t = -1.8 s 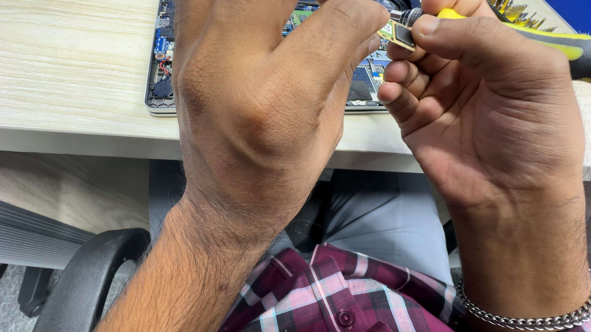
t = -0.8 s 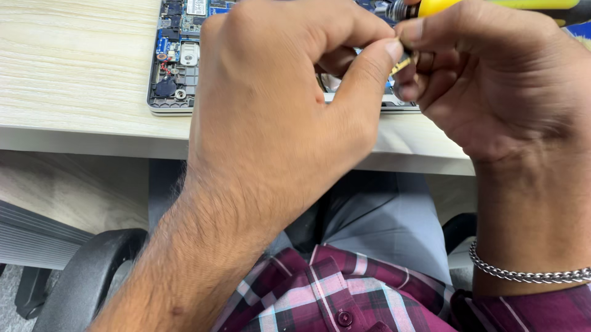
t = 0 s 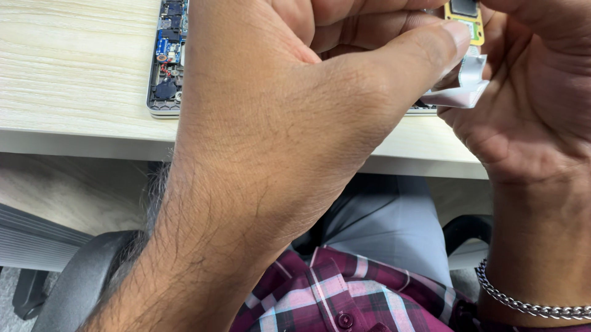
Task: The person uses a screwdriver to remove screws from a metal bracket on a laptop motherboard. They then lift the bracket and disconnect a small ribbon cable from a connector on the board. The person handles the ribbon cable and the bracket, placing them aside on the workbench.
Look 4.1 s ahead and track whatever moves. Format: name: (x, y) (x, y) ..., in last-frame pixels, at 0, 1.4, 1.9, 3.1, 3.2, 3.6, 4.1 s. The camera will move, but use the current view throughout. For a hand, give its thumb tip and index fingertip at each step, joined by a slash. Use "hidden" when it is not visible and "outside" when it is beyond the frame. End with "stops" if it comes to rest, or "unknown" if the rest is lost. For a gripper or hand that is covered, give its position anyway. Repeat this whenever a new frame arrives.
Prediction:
yellow and black screwdriver: hidden (485, 72) (474, 56) (448, 73) (445, 72) (447, 18) (454, 27)
white ribbon cable with small yellow-edged module: (466, 74) (398, 150) (340, 155) (248, 79) (242, 73) hidden hidden
left hand: (433, 49)/(442, 53) (373, 125)/(383, 105) (324, 138)/(335, 116) (300, 90)/(290, 76) (305, 87)/(295, 76) (325, 77)/(323, 67) (352, 94)/(355, 98)
right hand: (504, 3)/(480, 20) (390, 70)/(401, 39) (418, 62)/(410, 31) (390, 82)/(407, 53) (385, 80)/(399, 50) (425, 70)/(417, 46) (432, 70)/(410, 56)

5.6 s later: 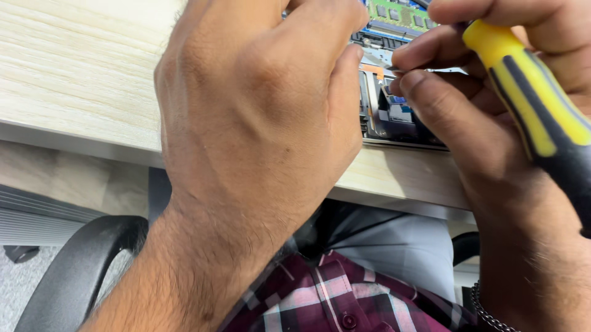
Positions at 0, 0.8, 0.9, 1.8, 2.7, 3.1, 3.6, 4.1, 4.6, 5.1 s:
yellow and black screwdriver: (531, 101) (474, 120) (473, 118) (442, 141) (476, 147) (477, 139) (453, 151) (455, 160) (447, 169) outside
white ribbon cable with small yellow-edged module: (434, 71) hidden hidden (353, 75) (368, 43) (373, 35) (349, 45) hidden hidden hidden
left hand: (323, 62)/(334, 37) (338, 50)/(337, 43) (337, 50)/(334, 49) (286, 27)/(257, 19) (258, 30)/(250, 42) (341, 62)/(355, 36) (336, 58)/(335, 47) (313, 65)/(328, 59) (331, 52)/(337, 54) (481, 98)/(468, 74)
right hand: (417, 79)/(455, 18) (399, 82)/(388, 40) (401, 80)/(389, 39) (399, 97)/(383, 60) (413, 77)/(427, 39) (406, 66)/(432, 19) (381, 100)/(401, 55) (404, 81)/(426, 39) (369, 105)/(382, 68) outside

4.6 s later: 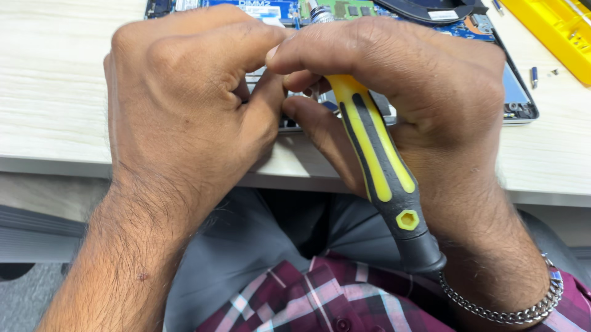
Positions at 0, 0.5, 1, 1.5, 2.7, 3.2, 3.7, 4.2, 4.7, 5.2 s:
yellow and black screwdriver: (377, 148) outside outside outside outside outside outside outside outside (551, 84)
white ribbon cable with small yellow-edged module: hidden hidden hidden (516, 52) (514, 47) (513, 48) (509, 49) (504, 46) (503, 44) (520, 61)
left hand: (275, 60)/(280, 61) (431, 80)/(414, 60) (445, 74)/(433, 74) (418, 69)/(415, 67) (416, 83)/(411, 74) (408, 79)/(407, 81) (393, 84)/(391, 89) (407, 64)/(393, 67) (387, 71)/(374, 75) (397, 79)/(424, 70)
right hand: (305, 101)/(295, 68) (563, 54)/(557, 39) (555, 70)/(556, 52) (537, 78)/(536, 57) (543, 75)/(541, 64) (543, 76)/(546, 65) (539, 77)/(545, 66) (536, 78)/(548, 65) (528, 63)/(543, 50) (479, 71)/(497, 63)

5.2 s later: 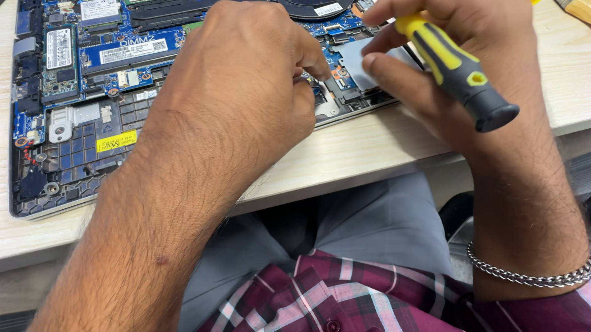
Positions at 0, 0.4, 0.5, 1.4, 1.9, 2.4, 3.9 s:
yellow and black screwdriver: (446, 57) (471, 47) (472, 47) (464, 49) (462, 50) (465, 53) (418, 89)
white ribbon cable with small yellow-edged module: (417, 36) (435, 51) (435, 51) (435, 51) (435, 51) (435, 51) hidden
left hand: (297, 84)/(322, 68) (309, 82)/(300, 75) (314, 80)/(306, 73) (324, 81)/(326, 66) (308, 84)/(329, 60) (286, 77)/(299, 62) (291, 66)/(275, 50)
right hand: (378, 57)/(390, 46) (401, 45)/(418, 40) (401, 45)/(420, 41) (392, 47)/(411, 43) (392, 49)/(402, 34) (392, 53)/(397, 25) (319, 85)/(322, 31)

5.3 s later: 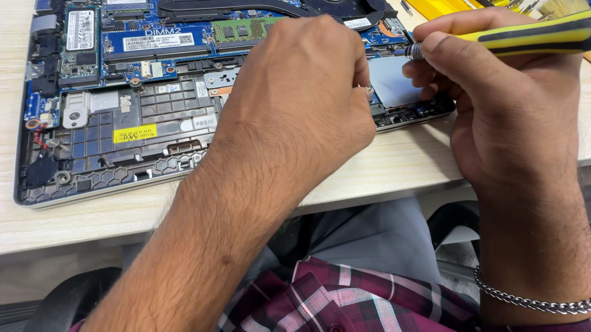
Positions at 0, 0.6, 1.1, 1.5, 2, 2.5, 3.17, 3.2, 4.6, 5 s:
yellow and black screwdriver: (517, 39) (512, 40) (514, 40) (509, 42) (511, 27) (539, 19) (544, 14) (545, 14) (543, 30) (544, 36)
left hand: (346, 87)/(348, 88) (333, 92)/(347, 81) (336, 109)/(335, 93) (336, 101)/(320, 86) (339, 92)/(341, 87) (360, 74)/(361, 71) (360, 90)/(366, 86) (360, 91)/(364, 85) (371, 77)/(384, 70) (372, 60)/(356, 39)
right hand: (438, 53)/(434, 34) (436, 50)/(429, 30) (436, 53)/(431, 34) (432, 57)/(429, 45) (449, 41)/(440, 49) (460, 18)/(440, 34) (478, 1)/(432, 50) outside/(434, 48) (479, 19)/(437, 52) (467, 31)/(450, 44)

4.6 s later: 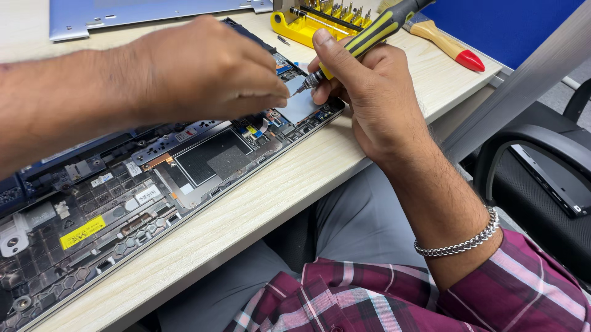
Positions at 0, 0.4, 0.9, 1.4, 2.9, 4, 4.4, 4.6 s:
yellow and black screwdriver: (369, 37) (372, 41) (367, 42) (364, 41) (352, 43) (362, 51) stops
left hand: (271, 108)/(279, 98) (265, 95)/(247, 81) (251, 121)/(239, 114) (261, 120)/(253, 120) (253, 120)/(247, 117) (250, 126)/(246, 112) (248, 123)/(257, 108) (240, 124)/(255, 111)
right hand: (322, 44)/(311, 72) (320, 53)/(317, 64) (317, 51)/(315, 62) (318, 52)/(313, 61) (314, 59)/(311, 60) (317, 71)/(314, 80) (322, 65)/(319, 74) (323, 63)/(321, 74)

